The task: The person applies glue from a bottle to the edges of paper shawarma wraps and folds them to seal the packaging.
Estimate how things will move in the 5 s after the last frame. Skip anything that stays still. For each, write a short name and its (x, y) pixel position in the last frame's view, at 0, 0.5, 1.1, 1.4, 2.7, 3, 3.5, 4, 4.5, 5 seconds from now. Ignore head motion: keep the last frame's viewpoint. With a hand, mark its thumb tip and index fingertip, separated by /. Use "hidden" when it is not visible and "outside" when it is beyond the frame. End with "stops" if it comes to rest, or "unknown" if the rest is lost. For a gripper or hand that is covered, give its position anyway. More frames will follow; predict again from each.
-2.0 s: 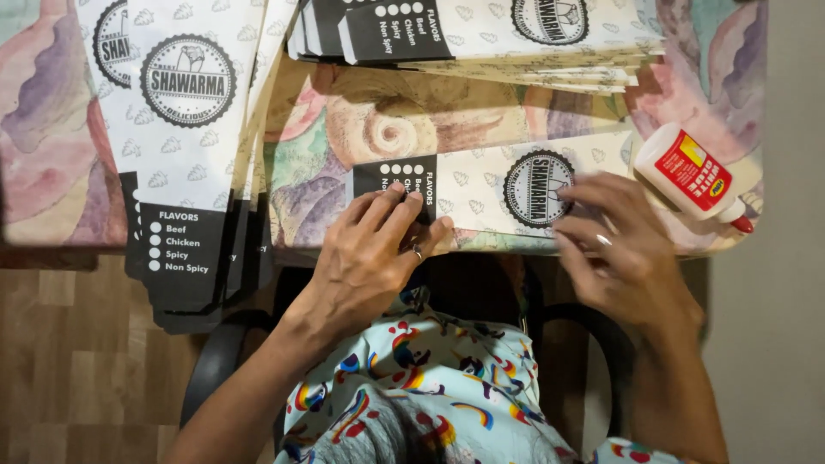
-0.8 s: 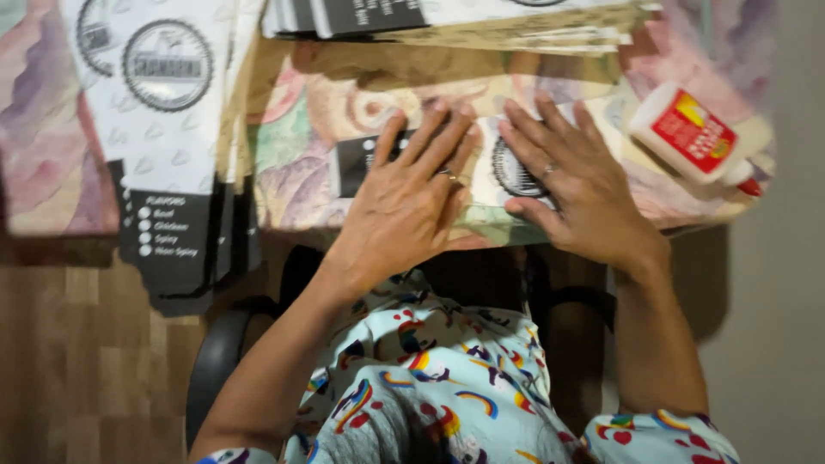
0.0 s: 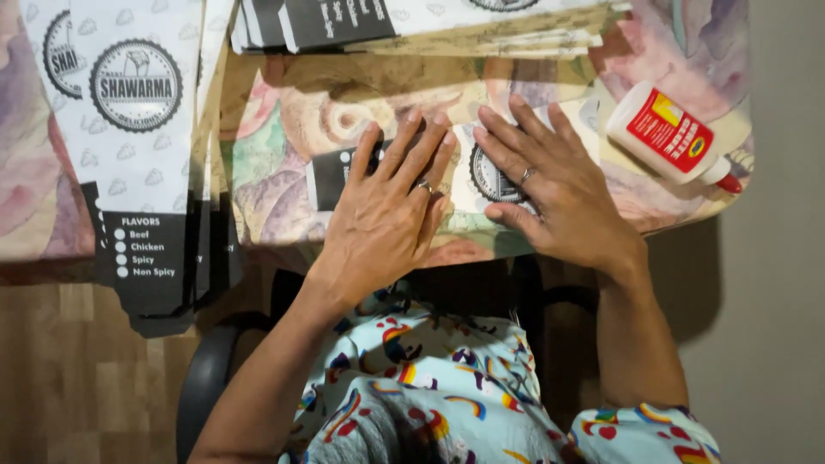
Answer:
white glue bottle with red cap: (670, 135) (670, 135) (670, 135) (670, 135) (793, 194) (678, 217) (661, 222) (441, 207) (488, 196) (589, 267)
paper shawarma wrapper: (460, 165) (456, 172) (449, 172) (449, 170) (460, 160) (464, 167) (457, 164) (447, 157) (441, 154) (446, 172)
left hand: (450, 199)/(455, 136) (445, 199)/(452, 140) (410, 205)/(431, 178) (355, 208)/(371, 183) (418, 171)/(413, 176) (412, 157)/(401, 165) (405, 146)/(390, 161) (380, 139)/(412, 144) (410, 163)/(402, 159) (378, 241)/(410, 205)
right hand: (482, 209)/(474, 134) (480, 210)/(469, 134) (512, 206)/(495, 133) (584, 206)/(549, 150) (762, 194)/outside (662, 228)/(735, 210) (647, 229)/(721, 222) (437, 224)/(485, 192) (490, 216)/(543, 185) (593, 269)/(603, 216)

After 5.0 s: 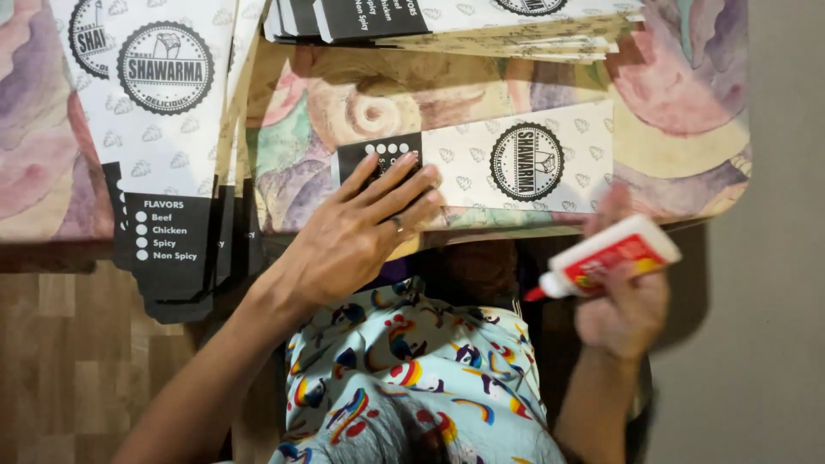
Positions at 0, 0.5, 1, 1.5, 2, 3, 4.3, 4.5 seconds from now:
white glue bottle with red cap: (611, 260) (691, 151) (691, 144) (691, 144) (691, 144) (675, 196) (406, 202) (455, 224)
paper shawarma wrapper: (480, 165) (480, 164) (272, 111) (189, 146) stops
paper shawarma wrapper: (474, 10) (474, 10) outside (470, 168) (471, 165) (471, 166) (469, 142) (466, 166)
left hand: (406, 232)/(441, 197) (463, 234)/(462, 169) (189, 162)/(145, 116) (390, 218)/(403, 195) (407, 214)/(418, 204) (395, 168)/(389, 169) (391, 147)/(381, 156) (399, 198)/(400, 180)
right hand: (614, 262)/(620, 214) (679, 141)/(706, 114) (517, 52)/outside (503, 204)/(498, 180) (564, 198)/(559, 193) (659, 206)/(729, 200) (438, 212)/(480, 186) (491, 231)/(495, 169)

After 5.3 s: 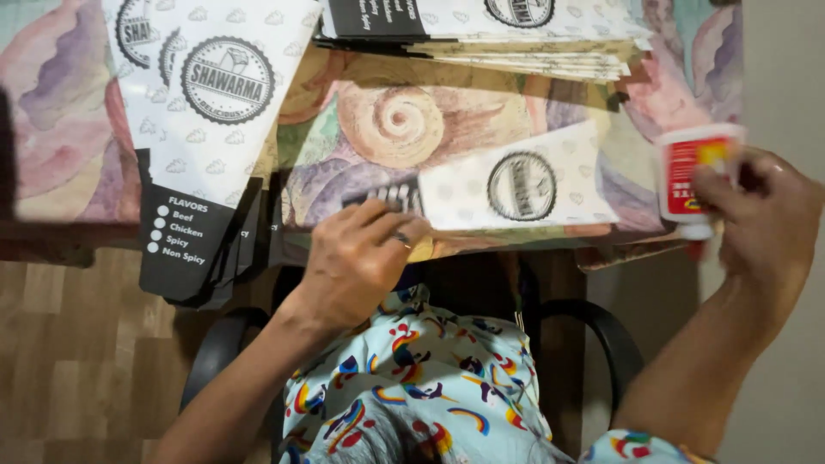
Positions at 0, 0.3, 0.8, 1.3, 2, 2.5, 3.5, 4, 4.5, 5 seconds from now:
white glue bottle with red cap: (697, 178) (669, 177) stops
paper shawarma wrapper: (474, 192) (278, 83) (172, 116) stops
paper shawarma wrapper: (472, 15) (472, 15) (484, 78) (473, 174) stops
left hand: (413, 228)/(420, 223) (200, 154)/(165, 125) (239, 196)/(236, 171) (417, 217)/(429, 200) (421, 209)/(426, 203) (425, 208)/(427, 212) (416, 200)/(413, 178) (375, 213)/(377, 198) (379, 214)/(372, 210) (479, 184)/(465, 135)
right hand: (696, 182)/(717, 169) (653, 88)/(657, 59) (555, 130)/(546, 120) (582, 216)/(564, 207) (563, 212)/(564, 210) (550, 206)/(553, 207) (520, 210)/(508, 135) (521, 210)/(520, 124) stops

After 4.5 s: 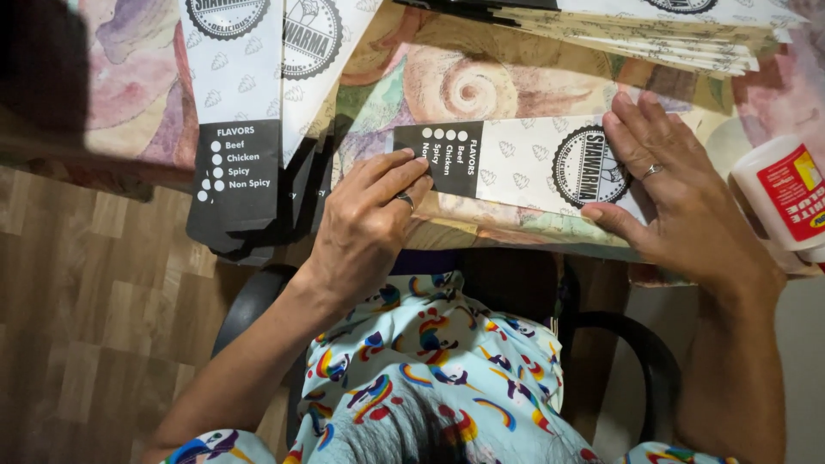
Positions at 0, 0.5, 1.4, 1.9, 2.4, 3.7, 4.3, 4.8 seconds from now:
white glue bottle with red cap: (789, 196) (789, 196) (789, 196) (797, 201) outside (544, 193) (580, 237) (709, 275)
paper shawarma wrapper: (539, 164) (542, 165) (531, 162) (536, 163) (540, 157) (554, 144) (539, 161) (531, 158)
left hand: (429, 193)/(421, 188) (543, 176)/(537, 118) (450, 188)/(474, 146) (497, 201)/(508, 182) (490, 180)/(504, 178) (463, 115)/(477, 120) (481, 195)/(488, 187) (461, 211)/(502, 190)
right hand: (591, 215)/(606, 115) (589, 216)/(605, 117) (524, 295)/(585, 190) (766, 225)/outside outside (519, 204)/(578, 210) (585, 251)/(604, 185) (711, 280)/(731, 230)

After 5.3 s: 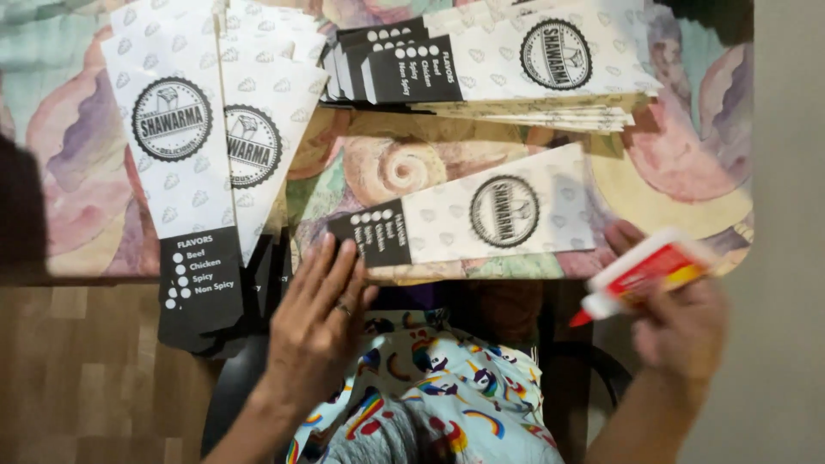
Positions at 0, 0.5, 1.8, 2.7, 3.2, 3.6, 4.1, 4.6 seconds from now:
white glue bottle with red cap: (644, 275) (659, 185) (684, 187) (719, 265) (606, 257) (478, 248) (505, 285) (691, 277)
paper shawarma wrapper: (458, 219) (495, 238) (196, 170) stops
paper shawarma wrapper: (508, 59) (508, 59) (490, 209) (487, 206) (482, 200) (500, 196) (495, 212) (491, 207)
left hand: (365, 296)/(375, 266) (424, 263)/(427, 243) (429, 252)/(450, 236) (440, 212)/(413, 226) (422, 189)/(415, 212) (417, 193)/(412, 191) (447, 253)/(452, 233) (452, 271)/(454, 247)
right hand: (641, 277)/(655, 235) (659, 130)/(675, 95) (679, 212)/(726, 165) (695, 267)/(760, 269) (589, 266)/(639, 248) (458, 265)/(500, 238) (508, 293)/(518, 255) (693, 277)/(702, 247)

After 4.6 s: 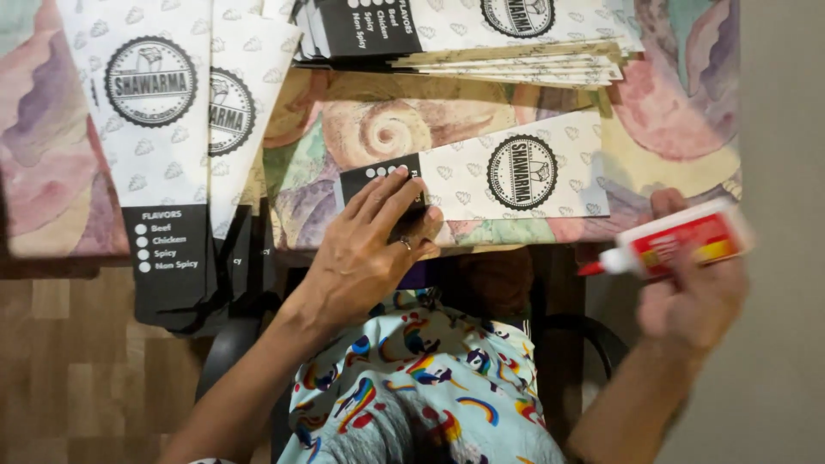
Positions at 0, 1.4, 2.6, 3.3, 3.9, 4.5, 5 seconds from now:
white glue bottle with red cap: (677, 241) (666, 174) (717, 204) (635, 200) (420, 216) (563, 250) (609, 252)
paper shawarma wrapper: (474, 178) (179, 154) stops
paper shawarma wrapper: (468, 19) (464, 169) (474, 168) (477, 165) (476, 157) (469, 173) (466, 171)
left hand: (436, 242)/(437, 216) (417, 213)/(429, 192) (423, 171)/(410, 187) (412, 151)/(408, 161) (398, 151)/(407, 154) (428, 249)/(437, 206) (423, 254)/(405, 192)
right hand: (679, 240)/(687, 210) (544, 214)/(542, 198) (680, 211)/(766, 214) (617, 206)/(686, 198) (422, 230)/(455, 193) (574, 246)/(568, 201) (634, 236)/(628, 198)

